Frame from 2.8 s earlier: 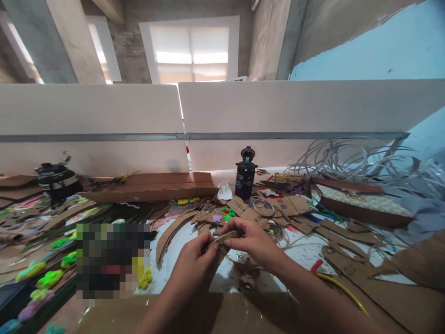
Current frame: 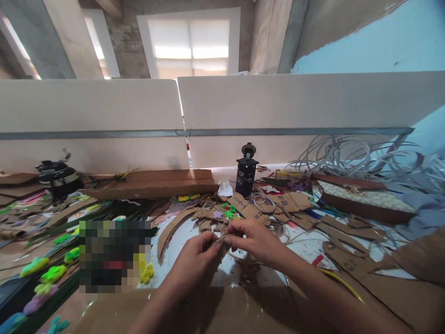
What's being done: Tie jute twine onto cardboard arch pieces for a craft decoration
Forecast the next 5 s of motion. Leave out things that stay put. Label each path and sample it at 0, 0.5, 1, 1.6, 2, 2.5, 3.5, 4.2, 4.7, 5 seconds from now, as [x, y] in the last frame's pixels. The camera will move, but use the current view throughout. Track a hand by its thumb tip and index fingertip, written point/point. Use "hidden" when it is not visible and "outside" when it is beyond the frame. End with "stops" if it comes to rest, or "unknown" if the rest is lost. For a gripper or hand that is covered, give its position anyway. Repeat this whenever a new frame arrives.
cardboard arch strip with twine: [211, 262] [209, 256] [210, 256] [208, 261] [207, 259] [204, 266] outside outside outside outside
red and yellow scissors: [325, 269] [325, 269] [325, 269] [325, 269] [325, 269] [325, 269] [336, 296] outside [350, 329] outside
jute twine strand: [225, 238] [223, 232] [224, 234] [223, 237] [222, 236] [219, 235] outside outside outside outside
left hand: [226, 241]/[220, 253] [218, 238]/[214, 248] [224, 240]/[220, 250] [226, 241]/[220, 253] [224, 238]/[215, 249] [224, 238]/[216, 249] [263, 328]/[246, 315] [248, 328]/[239, 316] outside/[244, 325] outside/[252, 331]
right hand: [226, 241]/[226, 243] [229, 238]/[225, 230] [227, 239]/[229, 241] [225, 240]/[227, 246] [224, 239]/[225, 238] [223, 237]/[221, 229] [353, 310]/[325, 281] outside [349, 328]/[318, 301] outside/[279, 310]

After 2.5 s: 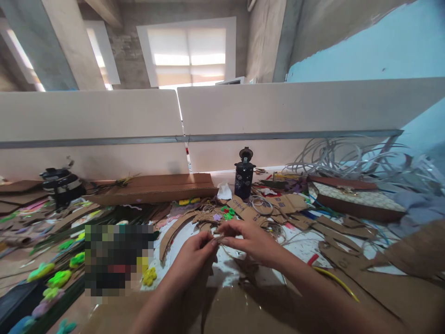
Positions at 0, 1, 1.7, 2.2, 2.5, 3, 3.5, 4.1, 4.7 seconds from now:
cardboard arch strip with twine: [206, 267] outside outside outside outside outside outside outside outside
red and yellow scissors: [319, 269] [330, 293] outside [343, 324] outside outside outside [342, 331] outside
jute twine strand: [220, 238] outside outside outside outside [260, 325] [262, 324] outside outside
left hand: [225, 240]/[217, 251] [261, 322]/[245, 313] [247, 323]/[240, 314] [253, 330]/[244, 322] outside/[252, 327] outside outside outside outside
right hand: [223, 239]/[221, 232] [349, 308]/[322, 281] outside [344, 325]/[315, 300] [296, 333]/[277, 308] [264, 323]/[265, 325] [264, 323]/[265, 324] [337, 319]/[319, 301] outside/[310, 303]

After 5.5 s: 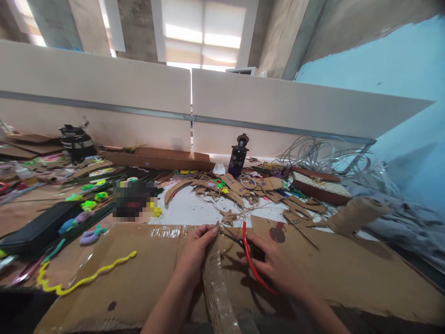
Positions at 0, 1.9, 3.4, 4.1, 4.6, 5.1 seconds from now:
cardboard arch strip with twine: [215, 284] [212, 269] [231, 229] [226, 231] stops
red and yellow scissors: [250, 253] hidden [286, 235] stops
left hand: [222, 230]/[219, 233] [223, 228]/[224, 234] [229, 227]/[224, 238] [218, 227]/[213, 235] [221, 231]/[218, 237] [216, 222]/[215, 229]

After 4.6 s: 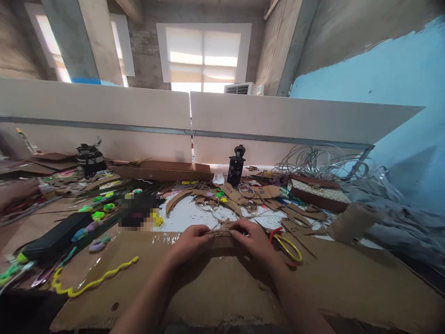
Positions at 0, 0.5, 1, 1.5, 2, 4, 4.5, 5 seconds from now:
cardboard arch strip with twine: [220, 238] [219, 238] [220, 241] [220, 233] [219, 227] [210, 203] [210, 225] [208, 229]
left hand: [216, 238]/[214, 244] [212, 230]/[212, 237] [214, 234]/[213, 241] [213, 227]/[212, 234] unknown
right hand: [230, 232]/[228, 232] [229, 232]/[227, 233] [228, 233]/[227, 236] [231, 227]/[232, 236] [232, 221]/[234, 231] [302, 188]/[307, 186] [214, 229]/[214, 231] [213, 226]/[211, 229]

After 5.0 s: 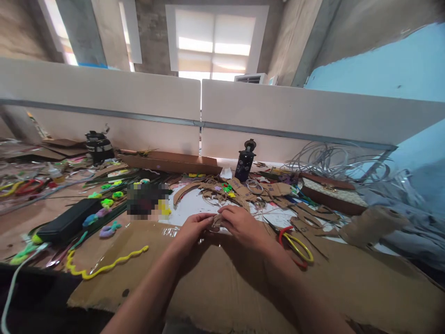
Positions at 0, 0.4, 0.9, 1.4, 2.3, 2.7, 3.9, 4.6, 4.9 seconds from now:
left hand: [219, 219]/[220, 217] [219, 220]/[220, 218] [219, 219]/[221, 218] [220, 220]/[222, 218] [224, 229]/[224, 223] [221, 229]/[222, 222] stops

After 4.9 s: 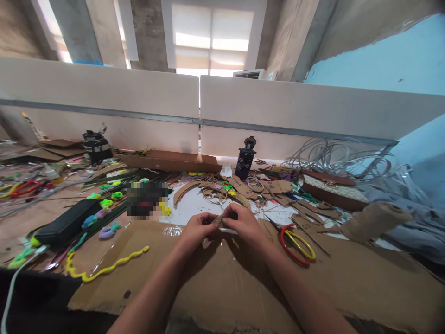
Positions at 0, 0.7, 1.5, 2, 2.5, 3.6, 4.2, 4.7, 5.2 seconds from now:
cardboard arch strip with twine: [218, 222] [220, 221] [220, 226] [222, 222] [223, 227] stops

